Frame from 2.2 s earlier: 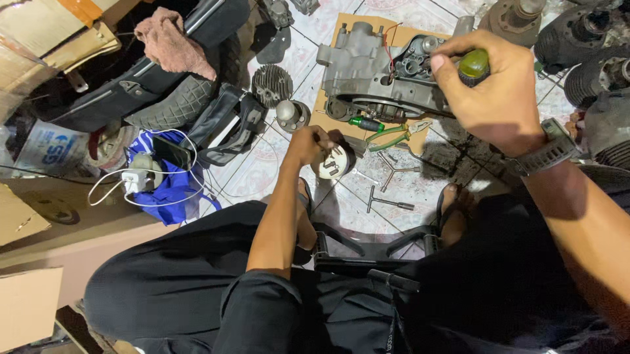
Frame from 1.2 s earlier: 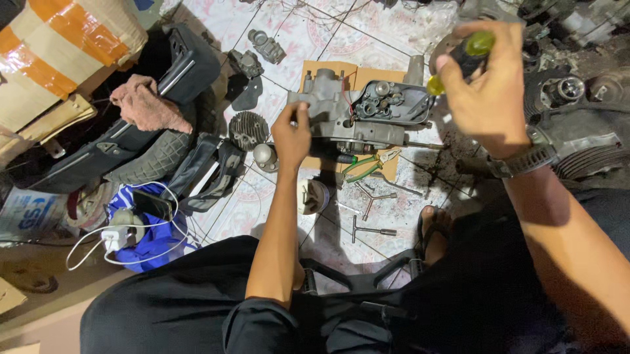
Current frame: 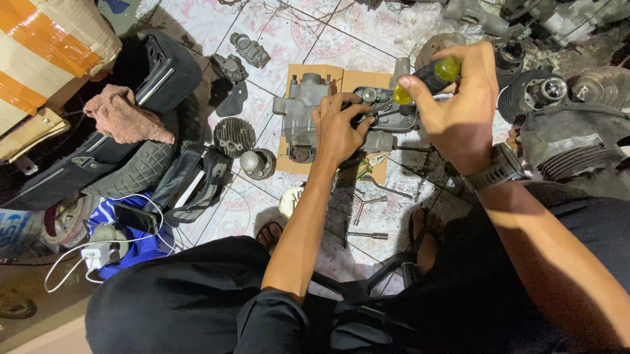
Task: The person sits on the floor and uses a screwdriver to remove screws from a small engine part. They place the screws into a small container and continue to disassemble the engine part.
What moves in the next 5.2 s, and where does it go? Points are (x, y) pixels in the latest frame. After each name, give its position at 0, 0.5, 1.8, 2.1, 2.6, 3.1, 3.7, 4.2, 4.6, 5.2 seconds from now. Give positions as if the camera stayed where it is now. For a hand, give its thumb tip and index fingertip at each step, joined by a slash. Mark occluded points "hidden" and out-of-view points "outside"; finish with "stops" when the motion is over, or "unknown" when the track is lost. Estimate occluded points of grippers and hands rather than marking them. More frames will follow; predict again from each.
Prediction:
yellow and black screwdriver: (420, 83) (413, 88) (409, 87) (413, 89) (400, 84) (413, 84) (396, 86) (417, 87) (413, 87) (416, 92)
left hand: (373, 119)/(372, 112) (368, 120)/(372, 110) (372, 111)/(376, 111) (377, 112)/(380, 106) (375, 111)/(379, 107) (381, 111)/(388, 102) (384, 107)/(370, 111) (381, 107)/(390, 106) (384, 108)/(379, 110) (380, 107)/(383, 112)
right hand: (405, 79)/(436, 59) (394, 86)/(427, 62) (406, 98)/(418, 62) (395, 94)/(425, 57) (392, 98)/(416, 59) (403, 97)/(418, 48) (389, 105)/(407, 60) (398, 97)/(408, 61) stops

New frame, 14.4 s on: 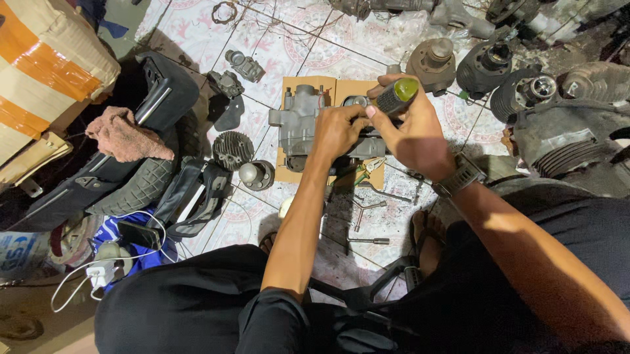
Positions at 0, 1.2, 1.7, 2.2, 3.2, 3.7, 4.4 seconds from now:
yellow and black screwdriver: (390, 100) (388, 90) (392, 93) (392, 92) (378, 112) (392, 105) (396, 90)
left hand: (367, 122)/(371, 118) (356, 126)/(359, 118) (356, 126)/(355, 119) (354, 126)/(356, 121) (361, 127)/(363, 118) (366, 124)/(360, 121) (369, 125)/(360, 121)
right hand: (369, 109)/(379, 82) (374, 105)/(409, 56) (380, 95)/(416, 49) (396, 102)/(401, 63) (381, 126)/(374, 94) (369, 104)/(384, 86) (370, 89)/(394, 83)

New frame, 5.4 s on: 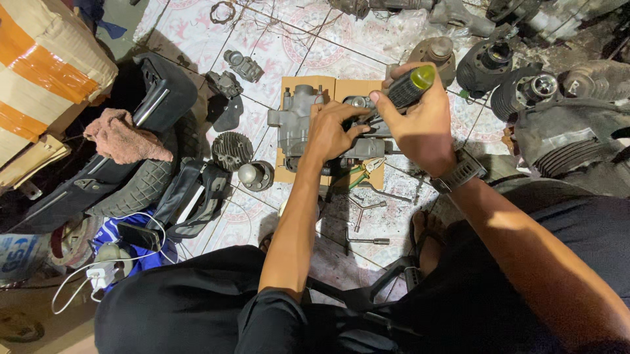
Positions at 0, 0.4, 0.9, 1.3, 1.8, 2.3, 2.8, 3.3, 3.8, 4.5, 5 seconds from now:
yellow and black screwdriver: (400, 92) (394, 89) (391, 87) (397, 95) (431, 67) (398, 100) (371, 126) (383, 118) (390, 126) (328, 194) (320, 189)
left hand: (370, 125)/(367, 115) (361, 125)/(365, 116) (353, 125)/(362, 118) (367, 126)/(352, 124) (364, 113)/(358, 106) (315, 165)/(308, 148) (286, 207)/(281, 201) (289, 211)/(281, 206) (270, 141)/(279, 142) (203, 144)/(216, 142) (193, 148)/(206, 145)
right hand: (374, 95)/(392, 75) (370, 96)/(388, 71) (374, 102)/(389, 56) (371, 100)/(393, 61) (408, 67)/(437, 44) unknown

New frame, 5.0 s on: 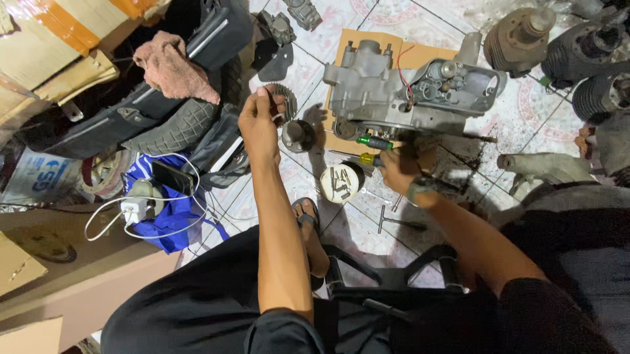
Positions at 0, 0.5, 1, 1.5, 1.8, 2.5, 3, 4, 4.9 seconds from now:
yellow and black screwdriver: (370, 159) (369, 151) (374, 145) stops
green and black screwdriver: (373, 142) (373, 142) (370, 142) (386, 149) (403, 164) (580, 87) (543, 74) (578, 59) outside
left hand: (262, 88)/(274, 88) (268, 83)/(279, 83) (276, 84)/(286, 84) (294, 89)/(304, 89) (296, 86)/(306, 84) (422, 84)/(433, 73) (415, 88)/(423, 80) (479, 107)/(475, 74) (460, 186)/(466, 191)
right hand: (380, 168)/(383, 163) (377, 155)/(387, 148) (377, 144)/(385, 151) (398, 153)/(407, 150) (421, 157)/(427, 156) outside (590, 59)/(605, 40) outside outside

